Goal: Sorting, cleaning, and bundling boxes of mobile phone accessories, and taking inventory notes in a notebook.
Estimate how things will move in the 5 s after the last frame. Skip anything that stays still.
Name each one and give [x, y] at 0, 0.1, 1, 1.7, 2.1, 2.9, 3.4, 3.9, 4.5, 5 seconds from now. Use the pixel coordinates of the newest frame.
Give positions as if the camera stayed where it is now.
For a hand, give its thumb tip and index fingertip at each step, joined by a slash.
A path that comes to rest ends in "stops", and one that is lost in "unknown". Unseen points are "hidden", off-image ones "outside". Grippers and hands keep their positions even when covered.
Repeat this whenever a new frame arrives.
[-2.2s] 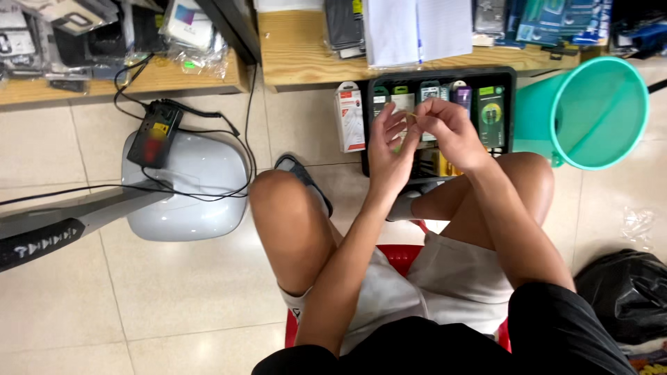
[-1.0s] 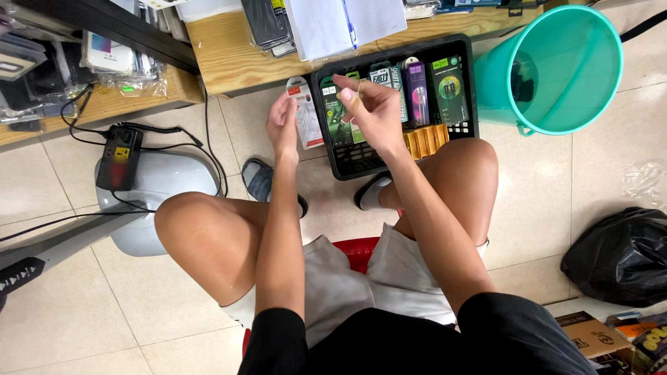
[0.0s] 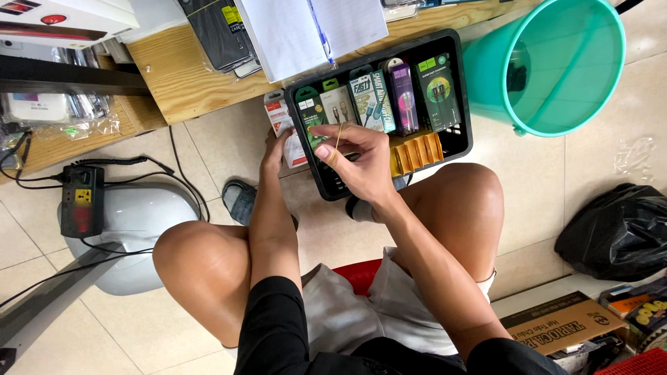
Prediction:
stack of white and red cable boxes: [285, 129] [287, 129] [251, 156] [326, 217] [331, 198] [519, 312] [530, 311] [511, 307] [464, 223] [463, 228]
thin yellow rubber band: [339, 136] [341, 137] hidden hidden hidden hidden hidden hidden hidden [534, 340]
left hand: [302, 126]/[281, 124] [301, 124]/[280, 122] [264, 147]/[229, 153] [351, 212]/[294, 166] [340, 209]/[291, 154] outside/[520, 300] outside/[541, 324] outside/[489, 282] outside outside
right hand: [314, 148]/[316, 128] [316, 147]/[316, 130] [341, 150]/[323, 151] [370, 235]/[347, 175] [349, 224]/[362, 154] [483, 353]/[571, 280] [470, 328]/[548, 265] [457, 364]/[561, 292] [479, 250]/[513, 217] [506, 249]/[516, 219]

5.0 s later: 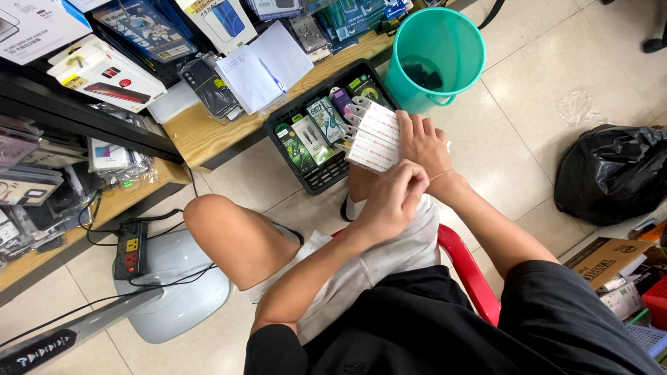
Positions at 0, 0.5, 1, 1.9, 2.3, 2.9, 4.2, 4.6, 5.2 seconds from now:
stack of white and red cable boxes: [379, 139] [387, 137] [374, 153] [406, 125] [377, 134] [372, 134] [425, 135] [414, 135] [407, 128]
thin yellow rubber band: [439, 175] [401, 172] [355, 117] [372, 147] [380, 162] [372, 135] hidden hidden hidden
left hand: [424, 183]/[418, 185] [361, 194]/[364, 171] [345, 90]/[348, 88] [407, 181]/[378, 107] [382, 158]/[353, 116] [379, 158]/[354, 121] [399, 217]/[389, 111] [405, 214]/[393, 112] [400, 187]/[370, 106]
right hand: [409, 138]/[401, 112] [394, 183]/[403, 114] [380, 195]/[387, 124] [395, 172]/[409, 124] [404, 167]/[393, 154] [459, 138]/[456, 154] [457, 159]/[435, 126] [451, 165]/[435, 113] [420, 180]/[416, 116]

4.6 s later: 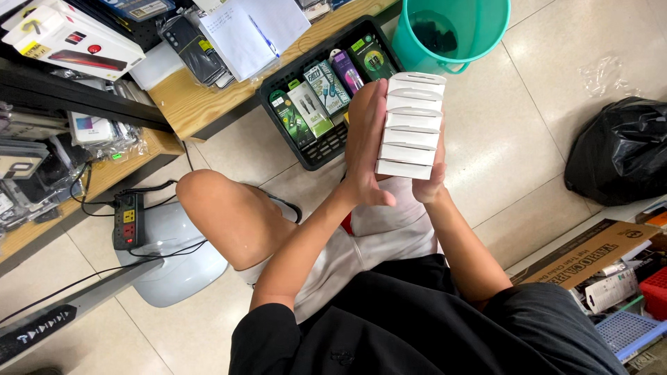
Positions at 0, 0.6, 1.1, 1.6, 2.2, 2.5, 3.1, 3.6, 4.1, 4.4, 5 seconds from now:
stack of white and red cable boxes: [411, 126] [404, 117] [337, 105] [239, 111] [312, 91] [355, 110] [371, 125] [374, 122] [372, 120] stops
thin yellow rubber band: hidden hidden hidden [252, 120] [322, 108] [362, 133] [374, 141] [373, 138] stops
left hand: [394, 218]/[387, 102] [391, 186]/[361, 92] [344, 142]/[326, 95] [191, 119]/[220, 84] [277, 107]/[293, 88] [372, 158]/[349, 101] [389, 158]/[362, 128] [388, 155]/[362, 127] [391, 154]/[365, 127] [389, 153]/[364, 126] [385, 153]/[359, 127]
right hand: [451, 160]/[439, 97] [415, 174]/[417, 99] [352, 167]/[363, 88] [293, 135]/[295, 96] [326, 134]/[347, 107] [364, 160]/[395, 133] [402, 160]/[400, 153] [419, 151]/[407, 143] [403, 155]/[413, 141] [370, 176]/[396, 146] [398, 163]/[378, 159]

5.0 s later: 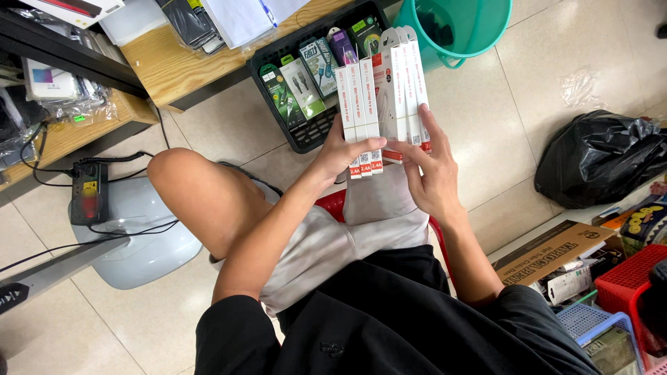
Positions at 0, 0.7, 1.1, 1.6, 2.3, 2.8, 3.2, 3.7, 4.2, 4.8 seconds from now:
stack of white and red cable boxes: [381, 106] [384, 103] [383, 104] [384, 105] [407, 125] [432, 130] [432, 133] [381, 104] [230, 92] [258, 110]
thin yellow rubber band: [380, 122] [386, 120] [386, 122] [387, 122] hidden hidden hidden hidden [244, 98] hidden
left hand: [400, 140]/[369, 111] [396, 134]/[367, 110] [396, 135]/[365, 113] [391, 127]/[369, 113] [394, 190]/[366, 87] [426, 211]/[410, 82] [431, 204]/[404, 83] [397, 181]/[354, 75] [194, 66]/[169, 78] [243, 57]/[237, 43]
right hand: [409, 152]/[390, 146] [394, 162]/[402, 145] [364, 176]/[392, 146] [362, 176]/[394, 147] [381, 211]/[423, 123] [485, 193]/[476, 80] [475, 197]/[470, 82] [388, 185]/[421, 112] [275, 133]/[282, 101] [268, 130]/[271, 133]

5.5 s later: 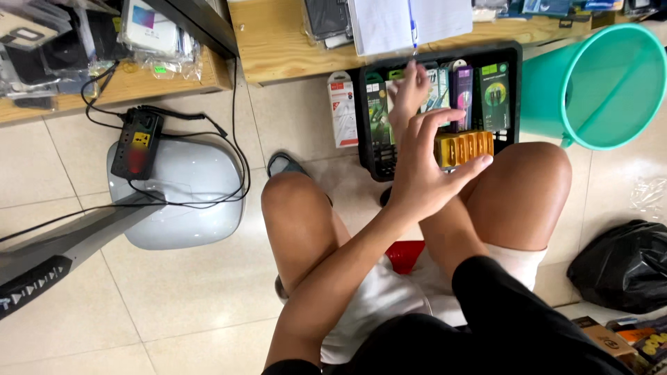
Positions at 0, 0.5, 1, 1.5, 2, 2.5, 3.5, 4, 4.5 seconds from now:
open white lined notebook: [412, 23] [419, 11] [502, 82] [579, 249] [563, 286] [578, 290] [553, 274] [557, 277] [556, 270]
blue and white ballpoint pen: [413, 27] [418, 7] [514, 67] [599, 265] outside [643, 308] [582, 238] [589, 273] [581, 272]
left hand: [485, 161]/[457, 110] [477, 156]/[459, 126] [455, 111]/[389, 97] [528, 209]/[504, 187] [519, 244]/[498, 223] [528, 251]/[501, 225] [512, 243]/[499, 227] stops
right hand: [410, 65]/[407, 68] [422, 33]/[418, 54] [510, 93]/[496, 107] [602, 278]/[598, 269] outside outside [582, 232]/[566, 210] [583, 254]/[559, 227] [549, 230]/[549, 231]

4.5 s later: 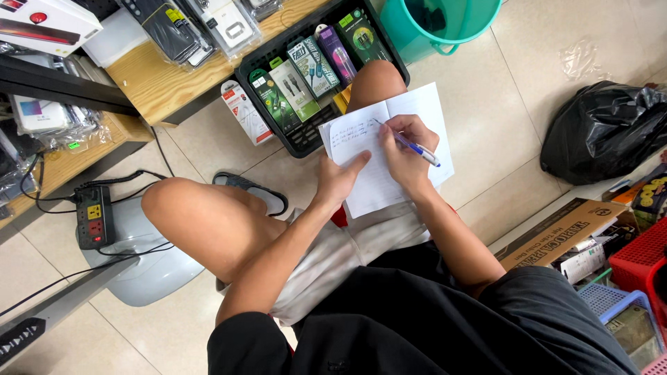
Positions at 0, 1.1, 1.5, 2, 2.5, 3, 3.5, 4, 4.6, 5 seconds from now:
open white lined notebook: [386, 150] [389, 152] [389, 152] [387, 152] [388, 151] [387, 152] [381, 152] [357, 135] [355, 134] [351, 131]
blue and white ballpoint pen: [407, 143] [405, 151] [405, 152] [407, 152] [408, 150] [410, 150] [443, 148] [412, 155] [359, 142] [355, 140]
left hand: [372, 153]/[363, 144] [372, 154]/[365, 149] [369, 157]/[362, 149] [372, 155]/[364, 149] [372, 153]/[364, 149] [373, 154]/[366, 152] [368, 151]/[354, 152] [341, 133]/[315, 136] [341, 128]/[315, 130] [333, 129]/[310, 129]
right hand: [382, 123]/[385, 125] [378, 137]/[379, 136] [376, 137]/[378, 137] [380, 135]/[382, 135] [379, 136]/[382, 136] [384, 134]/[386, 134] [422, 125]/[427, 131] [420, 140]/[411, 134] [376, 195]/[372, 204] [372, 162]/[364, 167]

